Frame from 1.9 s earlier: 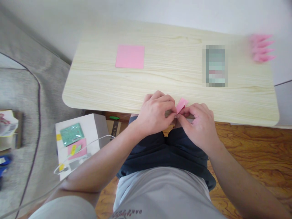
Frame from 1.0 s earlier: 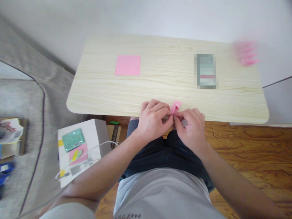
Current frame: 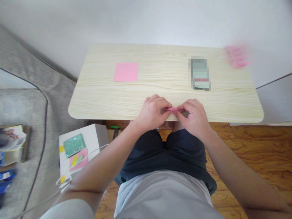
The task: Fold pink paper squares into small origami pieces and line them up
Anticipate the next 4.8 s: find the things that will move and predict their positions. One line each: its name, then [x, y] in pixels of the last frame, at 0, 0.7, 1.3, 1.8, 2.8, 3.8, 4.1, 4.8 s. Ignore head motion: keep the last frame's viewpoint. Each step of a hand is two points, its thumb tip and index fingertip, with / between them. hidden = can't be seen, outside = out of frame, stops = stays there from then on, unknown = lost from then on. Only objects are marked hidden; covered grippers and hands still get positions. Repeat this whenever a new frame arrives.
folded pink origami paper: [172, 109] [174, 114] [174, 113] [174, 114] [173, 114] [174, 115] [172, 115] [173, 113]
left hand: [171, 111]/[171, 111] [170, 110]/[172, 111] [170, 110]/[172, 111] [170, 110]/[172, 112] [171, 111]/[172, 112] [173, 109]/[180, 107] [163, 115]/[166, 117] [164, 118]/[166, 120]
right hand: [175, 111]/[178, 113] [180, 120]/[179, 119] [181, 117]/[180, 117] [180, 119]/[180, 117] [178, 117]/[181, 115] [176, 121]/[174, 120] [174, 122]/[173, 119] [172, 119]/[171, 120]

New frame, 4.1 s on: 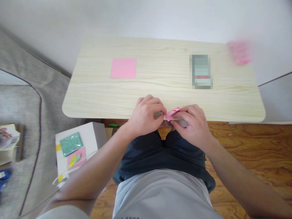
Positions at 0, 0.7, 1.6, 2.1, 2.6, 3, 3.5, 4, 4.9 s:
folded pink origami paper: [172, 114] [173, 112] [173, 112] [173, 112] [173, 111] [172, 109] [174, 112] [189, 103] [184, 27]
left hand: [163, 114]/[166, 116] [164, 117]/[166, 119] [167, 122]/[168, 123] [166, 121]/[168, 121] [165, 118]/[168, 118] [165, 116]/[167, 115] [167, 116]/[171, 115] [173, 107]/[169, 108] [173, 32]/[164, 39]
right hand: [174, 121]/[173, 118] [172, 119]/[172, 119] [175, 121]/[174, 119] [173, 122]/[170, 120] [173, 119]/[171, 117] [173, 117]/[172, 113] [179, 116]/[175, 112] [197, 115]/[205, 99] [196, 35]/[198, 33]

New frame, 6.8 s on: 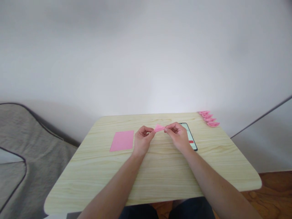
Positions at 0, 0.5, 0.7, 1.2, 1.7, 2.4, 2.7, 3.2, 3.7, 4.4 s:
folded pink origami paper: [159, 128] [158, 130] [159, 130] [160, 131] [162, 134] [158, 133] [159, 133] [160, 134] [160, 135] [160, 137]
left hand: [156, 131]/[152, 132] [158, 132]/[154, 130] [157, 132]/[154, 131] [158, 133]/[156, 133] [158, 135]/[158, 135] [155, 133]/[155, 133] [156, 133]/[156, 133] [160, 136]/[159, 129] [161, 136]/[160, 131] [161, 135]/[160, 134]
right hand: [165, 129]/[167, 129] [163, 131]/[165, 129] [165, 129]/[166, 127] [166, 129]/[165, 130] [165, 132]/[165, 133] [162, 136]/[163, 133] [163, 135]/[165, 135] [163, 134]/[164, 134] [163, 134]/[164, 134] [162, 135]/[163, 130]

